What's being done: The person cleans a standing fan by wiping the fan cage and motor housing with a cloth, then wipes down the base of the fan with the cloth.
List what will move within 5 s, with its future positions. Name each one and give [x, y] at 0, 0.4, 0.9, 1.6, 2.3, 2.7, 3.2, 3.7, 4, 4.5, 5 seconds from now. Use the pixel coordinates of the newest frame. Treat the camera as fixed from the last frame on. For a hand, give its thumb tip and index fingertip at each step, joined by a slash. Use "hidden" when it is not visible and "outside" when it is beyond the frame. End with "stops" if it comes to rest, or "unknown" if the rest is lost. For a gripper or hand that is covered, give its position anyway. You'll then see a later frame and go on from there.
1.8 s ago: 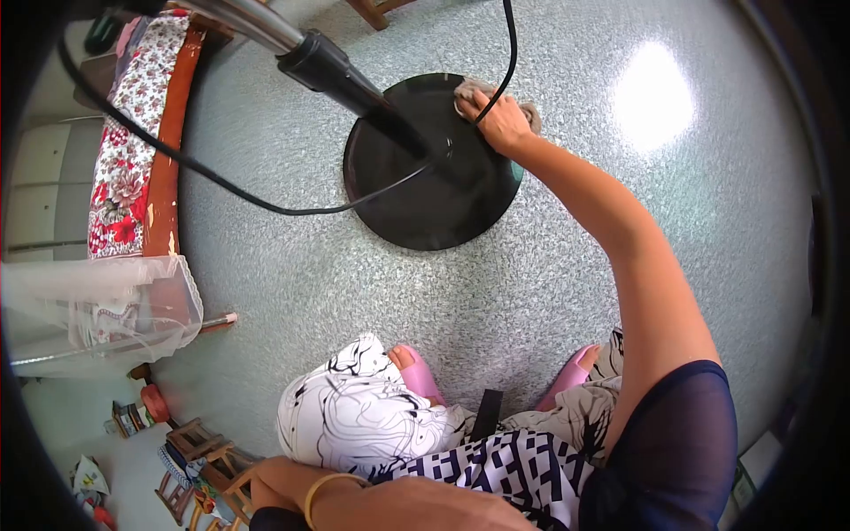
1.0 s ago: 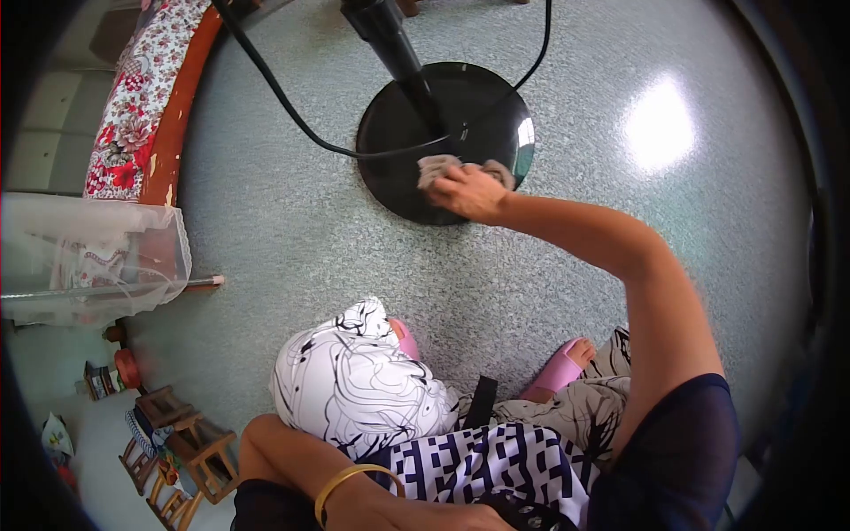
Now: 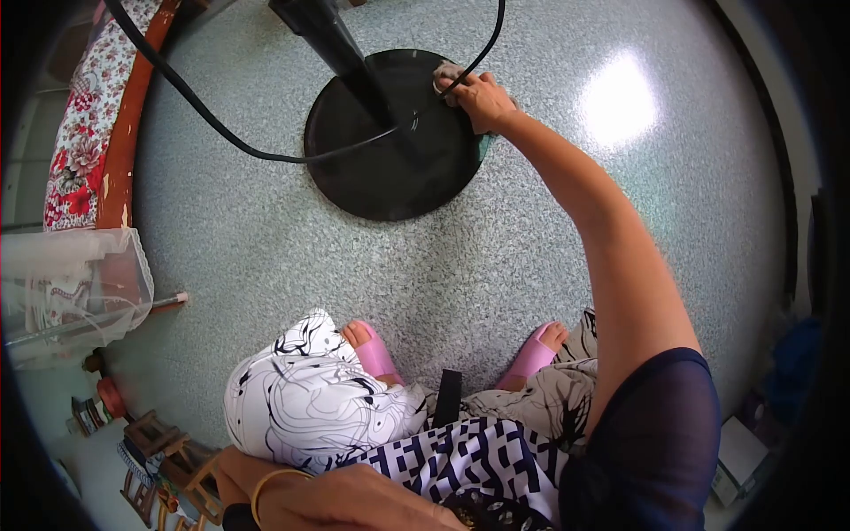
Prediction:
grey-beige cleaning cloth: [460, 88] [446, 106] [396, 184] [456, 106] [420, 225] [445, 95] [439, 109] [380, 181] [341, 124] [358, 153] [394, 203]
left hand: outside [350, 519]/outside outside [301, 514]/outside [345, 529]/outside [307, 503]/outside [285, 492]/[318, 528] [296, 517]/outside [266, 492]/[297, 524] [253, 486]/[287, 524] [318, 528]/outside
right hand: [467, 109]/[438, 88] [450, 136]/[422, 111] [392, 212]/[375, 208] [449, 102]/[449, 83] [424, 219]/[411, 200] [437, 85]/[436, 72] [418, 116]/[411, 100] [353, 190]/[350, 182] [329, 141]/[326, 115] [355, 167]/[342, 157] [392, 220]/[373, 213]

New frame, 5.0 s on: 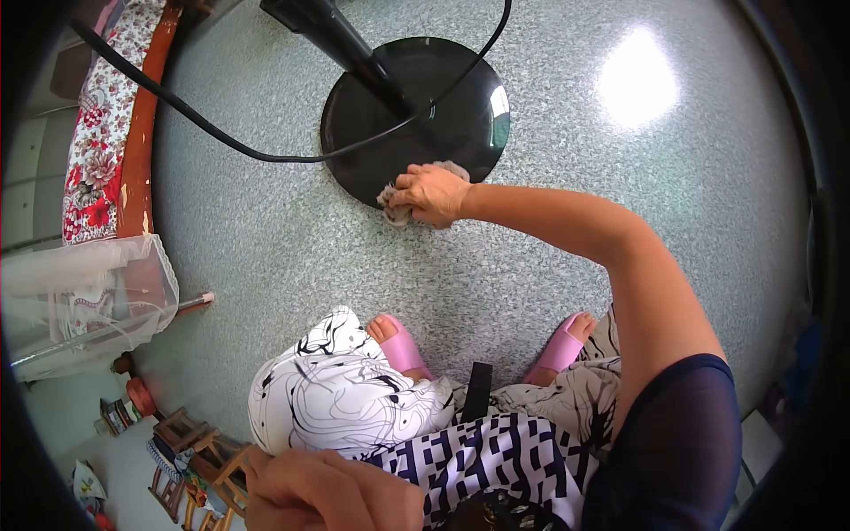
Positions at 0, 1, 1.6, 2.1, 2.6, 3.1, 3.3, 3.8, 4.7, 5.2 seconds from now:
grey-beige cleaning cloth: [416, 195] [445, 106] [416, 190] [447, 121] [385, 141] [384, 178] [408, 180] [509, 127] [446, 188] [444, 81]
left hand: outside [301, 530]/outside outside outside [235, 483]/[253, 499] [263, 523]/[271, 529] outside outside outside [260, 475]/[275, 472]
right hand: [415, 213]/[395, 207] [442, 132]/[430, 97] [415, 211]/[405, 199] [448, 134]/[431, 117] [379, 156]/[369, 146] [375, 203]/[364, 203] [405, 210]/[390, 209] [505, 141]/[490, 130] [449, 207]/[425, 194] [443, 90]/[426, 80]

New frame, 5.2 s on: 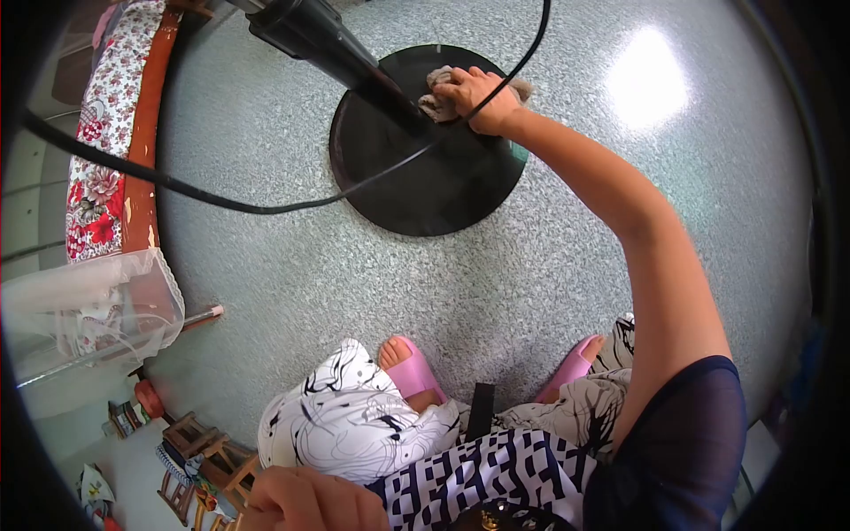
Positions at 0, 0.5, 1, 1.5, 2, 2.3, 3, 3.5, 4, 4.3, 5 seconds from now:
grey-beige cleaning cloth: [458, 94] [418, 71] [469, 48] [500, 74] [485, 124] [452, 88] [456, 55] [462, 76] [474, 116] [460, 89] [509, 75]
right hand: [458, 104]/[439, 93] [384, 93]/[378, 87] [448, 45]/[451, 37] [493, 79]/[493, 70] [478, 138]/[462, 124] [440, 96]/[429, 87] [429, 47]/[429, 40] [449, 81]/[449, 71] [467, 139]/[457, 123] [436, 93]/[428, 81] [491, 73]/[495, 68]

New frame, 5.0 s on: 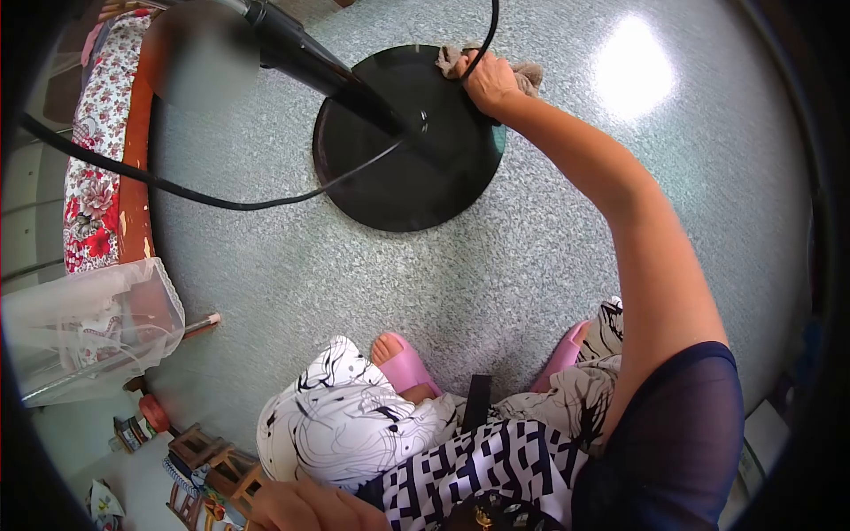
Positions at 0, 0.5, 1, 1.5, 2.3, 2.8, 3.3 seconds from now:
grey-beige cleaning cloth: [483, 70] [487, 153] [444, 137] [443, 125] [435, 74] [470, 139] [404, 185]
right hand: [465, 69]/[469, 65] [471, 176]/[470, 163] [433, 86]/[438, 71] [416, 156]/[411, 99] [439, 80]/[412, 66] [488, 148]/[453, 135] [397, 205]/[377, 207]

